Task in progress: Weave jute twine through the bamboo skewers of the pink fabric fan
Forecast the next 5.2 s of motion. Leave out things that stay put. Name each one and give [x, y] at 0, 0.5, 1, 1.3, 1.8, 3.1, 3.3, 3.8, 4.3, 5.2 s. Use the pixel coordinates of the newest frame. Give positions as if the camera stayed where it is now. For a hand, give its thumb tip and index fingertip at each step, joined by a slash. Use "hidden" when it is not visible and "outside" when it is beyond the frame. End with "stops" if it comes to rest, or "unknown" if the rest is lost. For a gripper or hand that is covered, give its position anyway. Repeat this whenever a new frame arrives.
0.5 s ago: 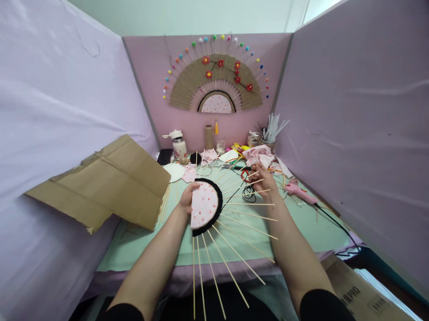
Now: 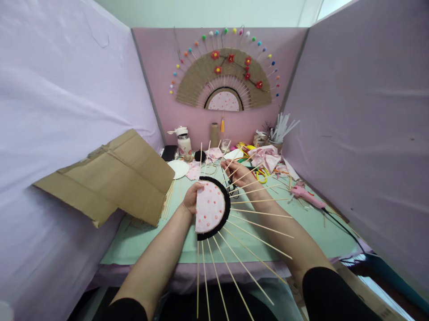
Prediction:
pink fabric fan with bamboo skewers: [212, 207] [212, 207] [209, 206] [207, 205] [210, 207] [216, 214] [216, 214] [216, 215] [217, 217] [220, 218]
black yarn strand: [241, 188] [229, 184] [243, 183] [254, 184] [247, 183] [239, 180] [240, 180] [248, 179] [240, 182] [228, 180]
left hand: [204, 187]/[213, 186] [200, 192]/[214, 185] [203, 189]/[218, 180] [204, 188]/[219, 179] [205, 190]/[222, 182] [215, 196]/[231, 188] [215, 195]/[231, 186] [216, 197]/[232, 189] [216, 199]/[232, 192] [220, 190]/[231, 189]

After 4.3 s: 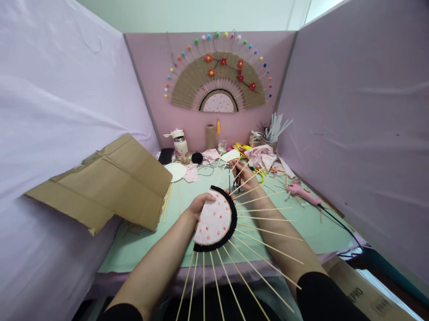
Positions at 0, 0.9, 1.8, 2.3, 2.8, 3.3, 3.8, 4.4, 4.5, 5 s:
pink fabric fan with bamboo skewers: [216, 218] [218, 219] [220, 222] [222, 221] [224, 220] [224, 222] [222, 217] [213, 205] [214, 205] [217, 207]
black yarn strand: [237, 182] [225, 180] [237, 177] [219, 183] [219, 181] [237, 179] [240, 180] [242, 183] [242, 184] [218, 178]
left hand: [214, 200]/[229, 193] [217, 191]/[228, 190] [220, 194]/[226, 191] [221, 189]/[232, 186] [220, 189]/[223, 186] [223, 192]/[224, 191] [220, 188]/[219, 186] [206, 180]/[206, 176] [207, 179]/[208, 176] [210, 181]/[212, 178]
right hand: [235, 163]/[239, 160] [223, 172]/[226, 169] [238, 156]/[242, 152] [212, 174]/[215, 170] [221, 171]/[223, 167] [240, 159]/[245, 158] [248, 162]/[253, 160] unknown

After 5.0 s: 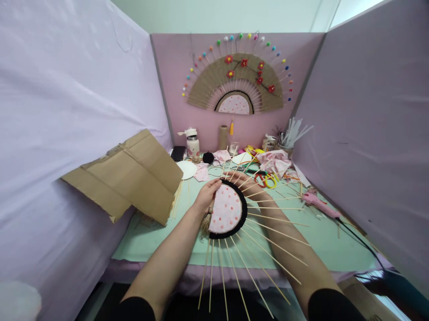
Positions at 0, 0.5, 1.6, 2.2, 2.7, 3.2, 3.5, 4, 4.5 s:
pink fabric fan with bamboo skewers: [228, 208] [230, 211] [227, 210] [227, 209] [230, 214] [231, 215] [231, 215] [228, 209] [221, 201]
black yarn strand: [231, 179] [237, 183] [240, 188] [250, 194] [257, 190] [258, 194] [257, 195] stops
left hand: [223, 182]/[224, 178] [228, 187]/[228, 182] [227, 190]/[226, 177] [227, 189]/[228, 179] [232, 195]/[234, 188] [234, 197]/[236, 190] [234, 197]/[236, 190] [228, 190]/[228, 185] [214, 182]/[213, 178]
right hand: [230, 179]/[225, 173] [233, 180]/[234, 179] [235, 182]/[235, 181] [249, 168]/[252, 176] [264, 160]/[266, 160] [264, 159]/[270, 156] [263, 159]/[269, 156] [266, 163]/[273, 160] [261, 170]/[265, 167]

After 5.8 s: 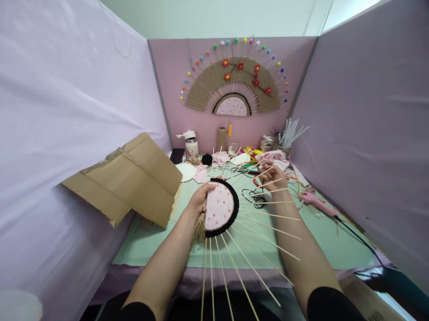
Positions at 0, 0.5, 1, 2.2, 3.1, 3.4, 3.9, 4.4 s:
pink fabric fan with bamboo skewers: [221, 206] [223, 211] [217, 199] [214, 199] [219, 208] [218, 204] [217, 202] [217, 200]
left hand: [216, 187]/[216, 185] [221, 192]/[221, 189] [208, 181]/[208, 180] [202, 182]/[207, 177] [214, 187]/[222, 178] [210, 184]/[218, 175] [207, 182]/[215, 176] [207, 182]/[212, 179]
right hand: [266, 166]/[271, 163] [271, 162]/[276, 158] [258, 172]/[260, 169] [252, 184]/[258, 184] [268, 163]/[266, 164] [267, 165]/[269, 166] [254, 169]/[258, 172] [230, 190]/[228, 185]

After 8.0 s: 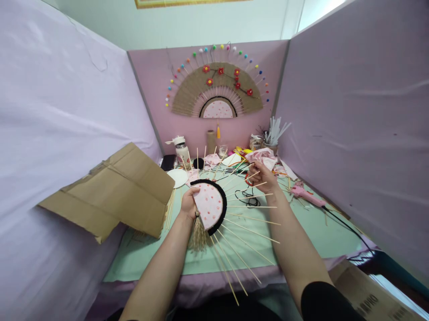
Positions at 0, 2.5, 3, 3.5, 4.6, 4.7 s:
pink fabric fan with bamboo skewers: [210, 205] hidden [223, 186] [213, 188] [197, 183] [197, 183]

